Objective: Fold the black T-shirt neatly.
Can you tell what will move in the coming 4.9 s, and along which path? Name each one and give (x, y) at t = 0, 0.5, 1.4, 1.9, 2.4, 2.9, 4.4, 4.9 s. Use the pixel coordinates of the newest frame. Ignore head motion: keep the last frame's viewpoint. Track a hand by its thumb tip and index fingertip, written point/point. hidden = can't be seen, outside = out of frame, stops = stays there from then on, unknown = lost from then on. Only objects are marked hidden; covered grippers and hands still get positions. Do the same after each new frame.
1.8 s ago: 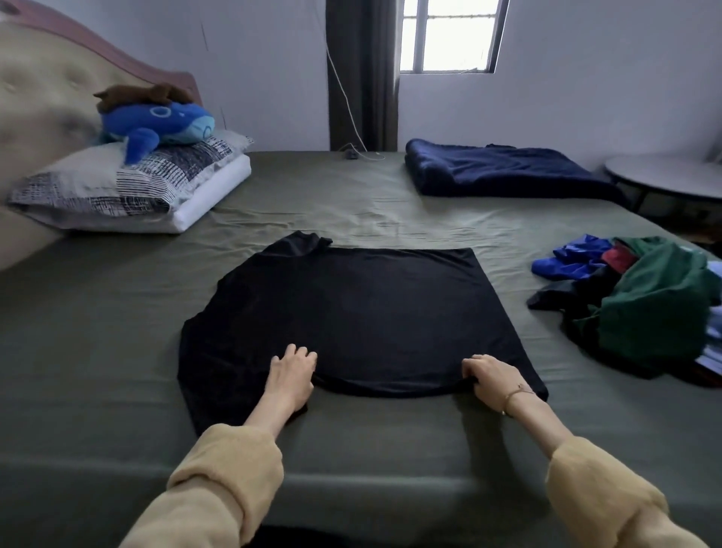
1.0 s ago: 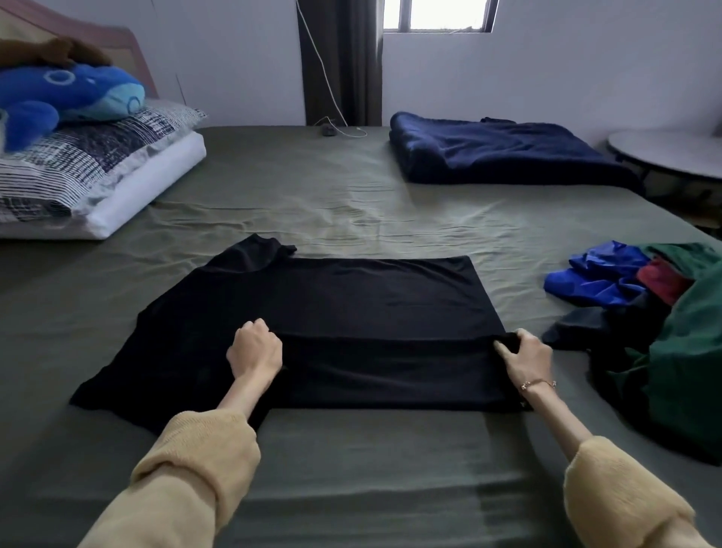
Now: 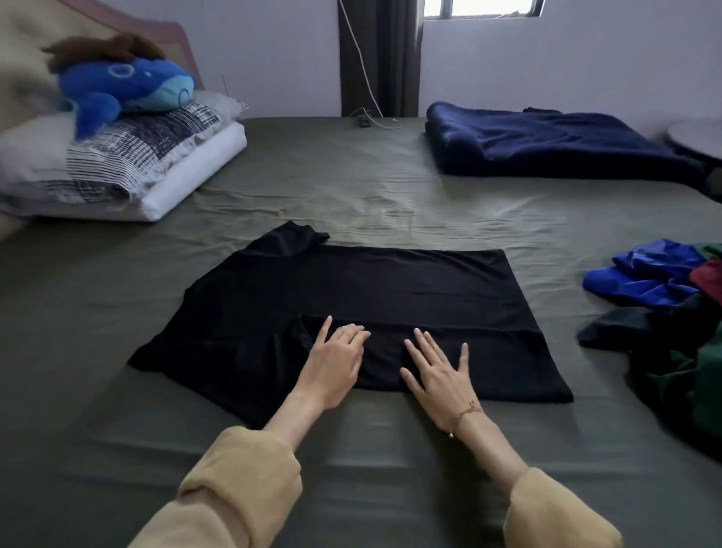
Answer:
black T-shirt with red print: (352, 322) (357, 324) (333, 314) (336, 314) (325, 316) (331, 320) (345, 320) (349, 332)
left hand: (359, 341)/(367, 323) (199, 350)/(227, 333) (183, 325)/(185, 341) (186, 325)/(178, 350) (180, 327)/(171, 348) (215, 328)/(175, 327) (248, 377)/(277, 323) (237, 404)/(274, 344)
right hand: (403, 369)/(402, 333) (292, 411)/(264, 394) (242, 302)/(258, 274) (260, 292)/(274, 280) (212, 354)/(220, 344) (242, 346)/(259, 346) (475, 394)/(438, 332) (489, 421)/(438, 356)

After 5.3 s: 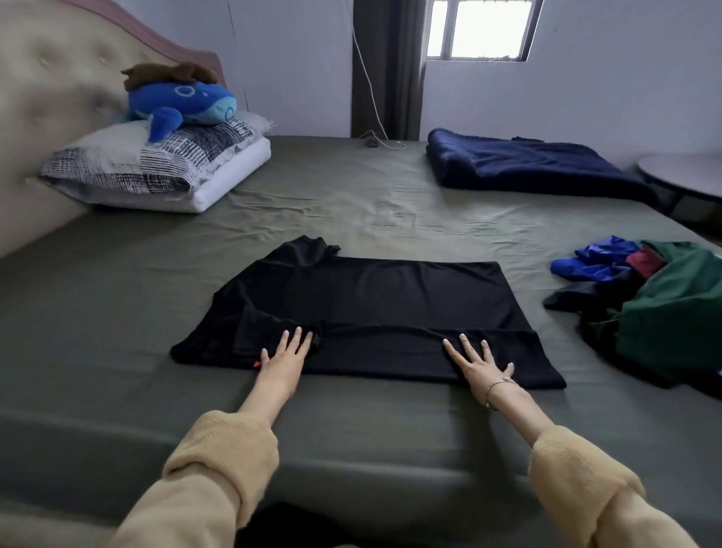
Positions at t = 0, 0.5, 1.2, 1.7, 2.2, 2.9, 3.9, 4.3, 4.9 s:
black T-shirt with red print: (370, 318) (376, 352) (368, 353) (369, 359) (368, 358) (368, 366) (362, 366) (359, 369) (354, 370)
left hand: (276, 375)/(308, 326) (263, 414)/(302, 360) (318, 334)/(325, 329) (345, 292)/(356, 270) (341, 285)/(340, 269) (295, 319)/(310, 316) (327, 319)/(335, 313) (361, 309)/(359, 306) (374, 306)/(361, 306)
right hand: (491, 388)/(445, 339) (512, 436)/(455, 377) (465, 359)/(448, 345) (469, 304)/(451, 277) (464, 294)/(460, 289) (502, 340)/(499, 332) (506, 362)/(491, 352) (460, 321)/(460, 318) (461, 317)/(468, 319)

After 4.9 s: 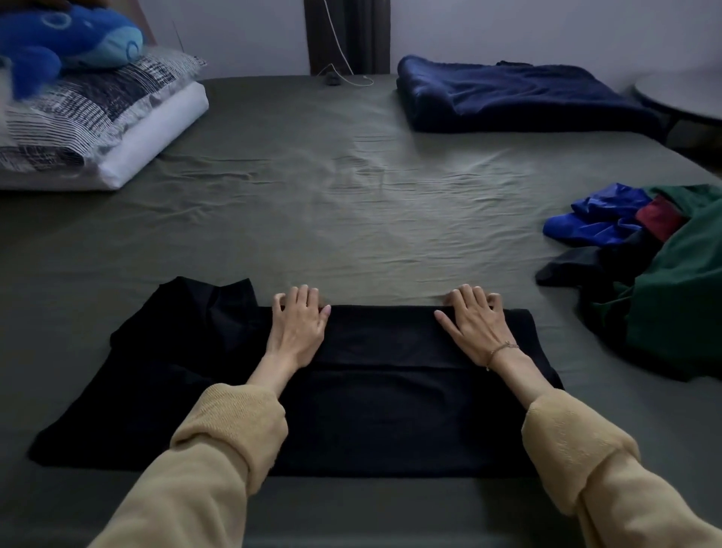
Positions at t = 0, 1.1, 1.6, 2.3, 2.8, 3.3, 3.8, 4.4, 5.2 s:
black T-shirt with red print: (310, 386) (331, 385) (333, 383) (310, 383) (308, 393) (309, 387) (315, 388) (306, 388) (330, 391)
left hand: (330, 304)/(317, 301) (319, 333)/(314, 300) (173, 363)/(177, 357) (141, 332)/(165, 343) (140, 369)/(131, 358) (136, 345)/(144, 339) (157, 354)/(140, 340) (166, 335)/(149, 307) (201, 346)/(183, 314)
right hand: (437, 310)/(447, 306) (350, 348)/(355, 312) (232, 296)/(267, 301) (195, 367)/(168, 361) (193, 386)/(172, 369) (191, 313)/(205, 310) (244, 321)/(247, 299) (199, 356)/(202, 322) (318, 356)/(336, 303)

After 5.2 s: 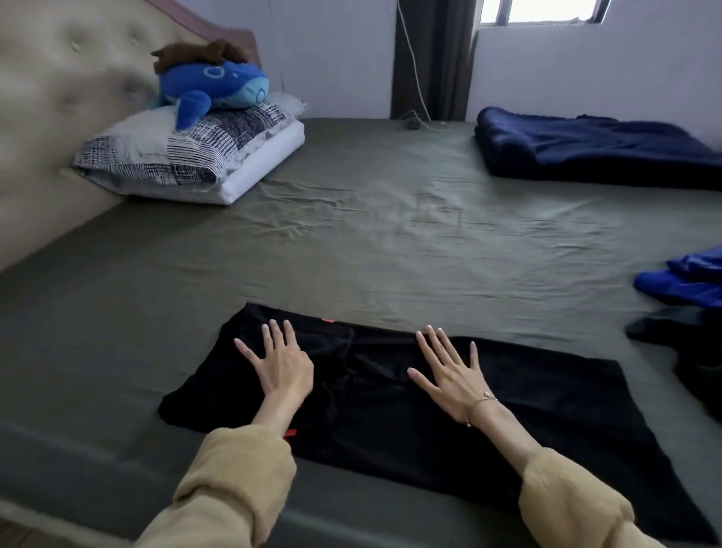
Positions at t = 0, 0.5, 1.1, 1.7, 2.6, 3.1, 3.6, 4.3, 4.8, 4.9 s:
black T-shirt with red print: (412, 404) (412, 404) (412, 404) (412, 404) (360, 401) (313, 382) (309, 380) (304, 379) (416, 393) (452, 399)
left hand: (298, 345)/(286, 315) (387, 358)/(388, 324) (409, 365)/(413, 321) (535, 391)/(547, 355) (355, 344)/(363, 334) (233, 327)/(257, 341) (224, 344)/(215, 341) (330, 371)/(325, 338) (439, 406)/(431, 357) (480, 418)/(469, 366)
right hand: (409, 370)/(421, 325) (498, 389)/(445, 358) (553, 396)/(499, 345) (598, 413)/(591, 363) (436, 346)/(438, 351) (255, 330)/(273, 326) (275, 329)/(287, 317) (375, 364)/(395, 373) (493, 375)/(503, 382) (529, 386)/(538, 393)

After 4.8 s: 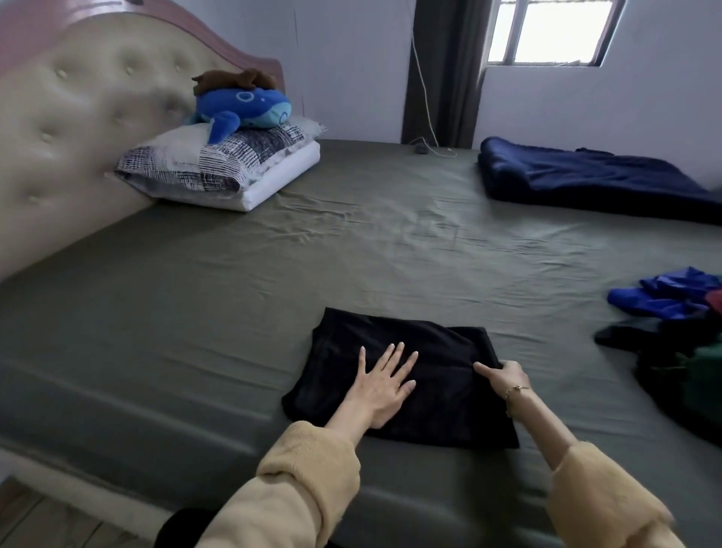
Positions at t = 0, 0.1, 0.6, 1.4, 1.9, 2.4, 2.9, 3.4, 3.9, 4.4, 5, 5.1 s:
black T-shirt with red print: (404, 379) (437, 387) (453, 391) (407, 383) (405, 382) (409, 379) (428, 268) (425, 371) (424, 372) (335, 372) (140, 315) (121, 309)
left hand: (419, 381)/(418, 346) (453, 392)/(451, 356) (425, 364)/(435, 357) (371, 341)/(369, 356) (354, 349)/(351, 359) (381, 347)/(379, 354) (390, 273)/(390, 260) (354, 376)/(370, 371) (393, 375)/(373, 371) (299, 368)/(298, 373) (93, 314)/(90, 320) (73, 303)/(69, 307)
right hand: (473, 365)/(482, 374) (504, 378)/(514, 386) (506, 350)/(505, 353) (380, 355)/(385, 346) (439, 357)/(458, 367) (433, 356)/(436, 355) (462, 283)/(461, 261) (489, 385)/(469, 380) (445, 362)/(454, 372) (377, 339)/(384, 344) (190, 285)/(190, 284) (174, 281)/(173, 279)

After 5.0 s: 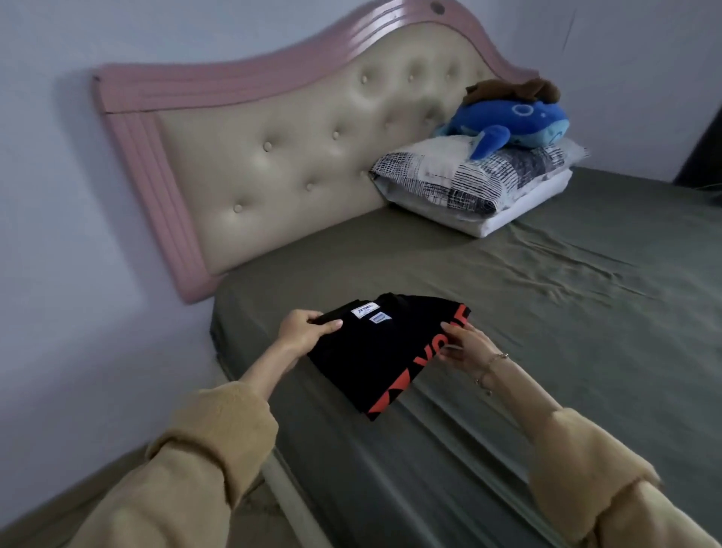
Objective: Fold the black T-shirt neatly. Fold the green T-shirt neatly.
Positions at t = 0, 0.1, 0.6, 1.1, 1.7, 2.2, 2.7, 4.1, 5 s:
black T-shirt with red print: (386, 345) (367, 328) (350, 322) stops
left hand: (341, 323)/(335, 326) (327, 304)/(320, 304) (300, 301)/(283, 298) (346, 315)/(336, 303) (697, 453)/(684, 441) outside unknown
right hand: (436, 325)/(434, 322) (417, 311)/(415, 308) (397, 310)/(401, 320) (435, 333)/(431, 339) outside unknown

